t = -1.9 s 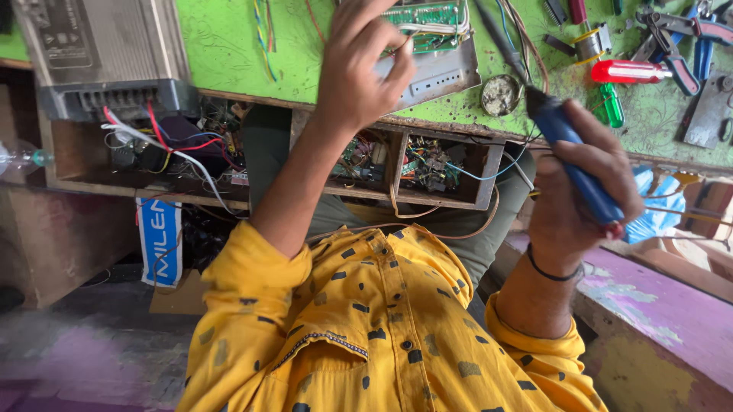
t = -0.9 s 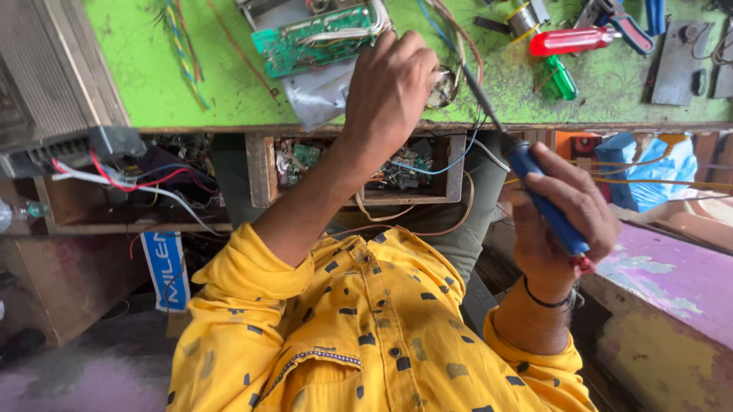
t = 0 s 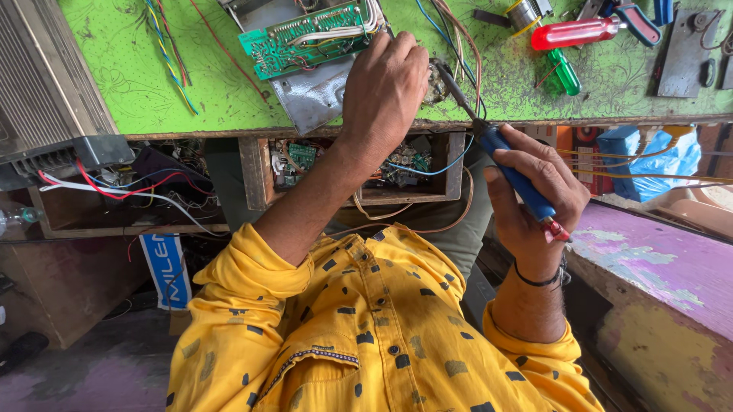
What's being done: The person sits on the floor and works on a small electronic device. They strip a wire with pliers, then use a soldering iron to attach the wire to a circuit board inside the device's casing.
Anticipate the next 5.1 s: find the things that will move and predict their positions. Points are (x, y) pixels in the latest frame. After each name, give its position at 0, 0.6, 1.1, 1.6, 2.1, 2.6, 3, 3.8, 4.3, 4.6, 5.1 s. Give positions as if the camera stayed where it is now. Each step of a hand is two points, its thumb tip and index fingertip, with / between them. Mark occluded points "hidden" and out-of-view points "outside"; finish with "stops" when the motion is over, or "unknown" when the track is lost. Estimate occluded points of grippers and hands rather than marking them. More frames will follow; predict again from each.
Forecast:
blue-handled soldering iron: (490, 137) (453, 107) (435, 102) (431, 97) (432, 100) (430, 94) (431, 98) stops
left hand: (424, 72)/(414, 68) (329, 22)/(316, 28) (347, 36)/(329, 29) (349, 37)/(333, 36) (345, 34)/(329, 32) (344, 38)/(330, 46) (343, 36)/(330, 46) (346, 32)/(334, 42) (344, 37)/(333, 41) stops
right hand: (488, 168)/(503, 151) (460, 148)/(489, 122) (448, 144)/(474, 113) (445, 135)/(469, 106) (442, 138)/(466, 111) (441, 131)/(460, 106) (438, 136)/(453, 120) (439, 132)/(457, 120) (437, 131)/(454, 120) (433, 135)/(452, 122) (432, 135)/(450, 123)

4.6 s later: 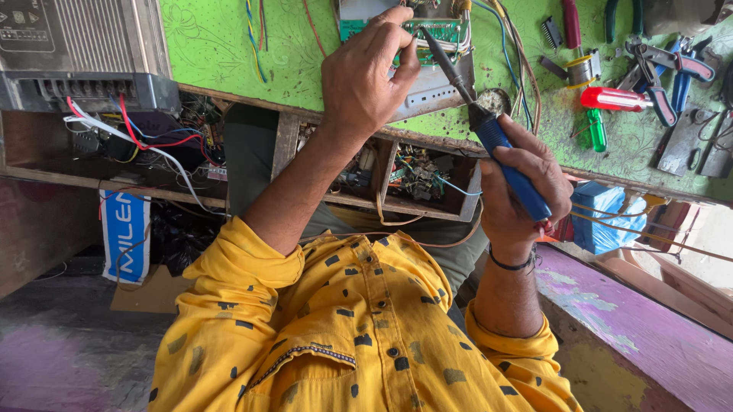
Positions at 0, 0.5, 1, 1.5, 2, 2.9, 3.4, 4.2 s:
blue-handled soldering iron: (486, 126) (485, 126) (484, 127) (485, 126) (503, 133) (488, 127) (484, 126) (493, 132)
right hand: (479, 158)/(501, 150) (479, 157)/(499, 151) (478, 158)/(496, 150) (480, 159)/(499, 150) (495, 168)/(516, 157) (483, 160)/(503, 150) (480, 159)/(498, 152) (491, 164)/(508, 155)

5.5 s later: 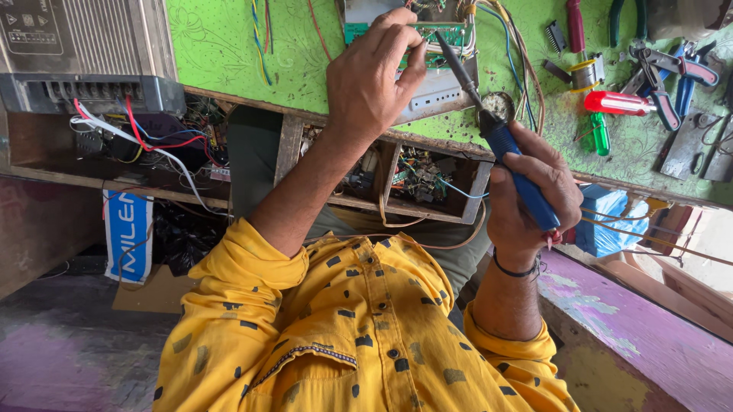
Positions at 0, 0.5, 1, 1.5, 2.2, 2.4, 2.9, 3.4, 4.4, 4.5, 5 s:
blue-handled soldering iron: (496, 133) (497, 128) (498, 126) (508, 134) (499, 130) (502, 129) (517, 139) (502, 134) stops
left hand: (417, 53)/(411, 47) (416, 47)/(411, 46) (418, 46)/(411, 43) (425, 50)/(417, 43) (425, 47)/(419, 38) (425, 47)/(418, 39) (429, 51)/(419, 43) (426, 49)/(419, 40) (431, 49)/(420, 38) (431, 48)/(420, 38) (426, 49)/(423, 33)
right hand: (493, 166)/(511, 157) (495, 158)/(514, 148) (499, 156)/(514, 145) (507, 166)/(527, 154) (497, 159)/(516, 148) (509, 158)/(520, 146) (524, 171)/(534, 158) (500, 164)/(518, 151) (501, 158)/(517, 148) (503, 158)/(517, 146) (507, 160)/(521, 148)

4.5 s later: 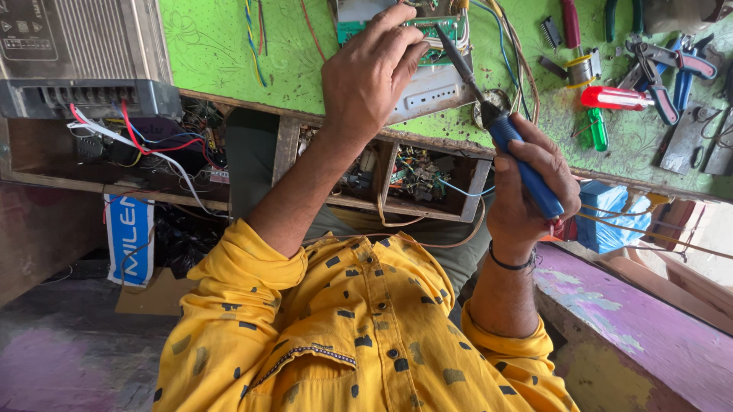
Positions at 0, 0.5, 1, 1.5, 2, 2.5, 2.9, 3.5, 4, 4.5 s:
left hand: (427, 47)/(415, 37) (421, 48)/(418, 32) (418, 46)/(413, 41) (411, 52)/(407, 46) (409, 50)/(406, 45) (409, 49)/(405, 45) (409, 50)/(404, 44) (425, 44)/(419, 31) (424, 37)/(416, 31) (419, 37)/(415, 31)

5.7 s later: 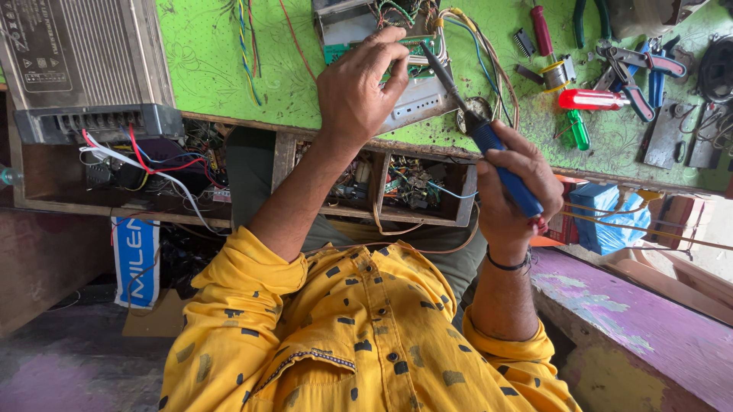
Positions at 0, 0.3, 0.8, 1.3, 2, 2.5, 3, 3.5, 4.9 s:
blue-handled soldering iron: (482, 134) (481, 132) (479, 134) (478, 136) (574, 146) (551, 176) (519, 180) (514, 173) (489, 137)
left hand: (403, 59)/(400, 52) (404, 61)/(400, 58) (403, 62)/(399, 55) (398, 67)/(394, 64) (128, 322)/(148, 320) (406, 128)/(400, 117) (451, 110)/(445, 108) (452, 110)/(446, 107) (402, 63)/(399, 56)
right hand: (480, 160)/(493, 152) (479, 161)/(492, 153) (474, 162)/(490, 153) (476, 165)/(491, 155) (578, 177)/(588, 172) (547, 197)/(563, 190) (513, 198)/(526, 187) (508, 191)/(523, 181) (487, 166)/(508, 145)

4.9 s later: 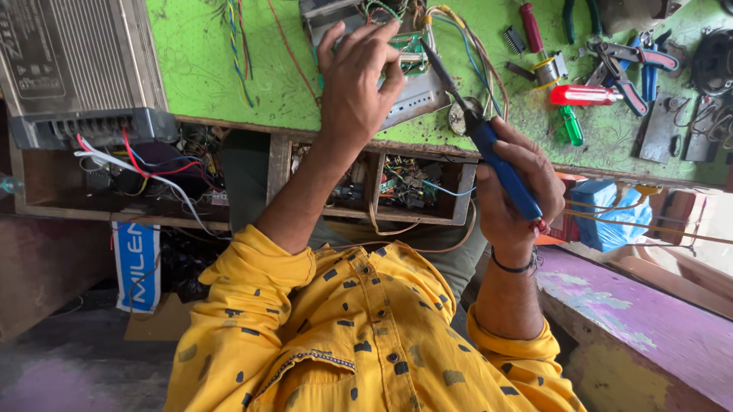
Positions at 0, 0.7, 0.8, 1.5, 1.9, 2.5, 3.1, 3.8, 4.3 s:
blue-handled soldering iron: (482, 135) (478, 132) (478, 130) (475, 128) (465, 129) (468, 130) (466, 133) (485, 134) (466, 129)
left hand: (395, 63)/(392, 57) (398, 62)/(398, 49) (397, 64)/(400, 37) (397, 65)/(394, 58) (396, 64)/(396, 47) (394, 63)/(393, 53) (395, 64)/(392, 57) (388, 61)/(384, 55) (387, 60)/(382, 51)
right hand: (480, 163)/(501, 142) (478, 161)/(495, 140) (478, 160)/(495, 140) (476, 153)/(490, 141) (466, 157)/(478, 144) (472, 156)/(482, 142) (467, 155)/(479, 141) (486, 161)/(496, 146) (467, 156)/(480, 142)

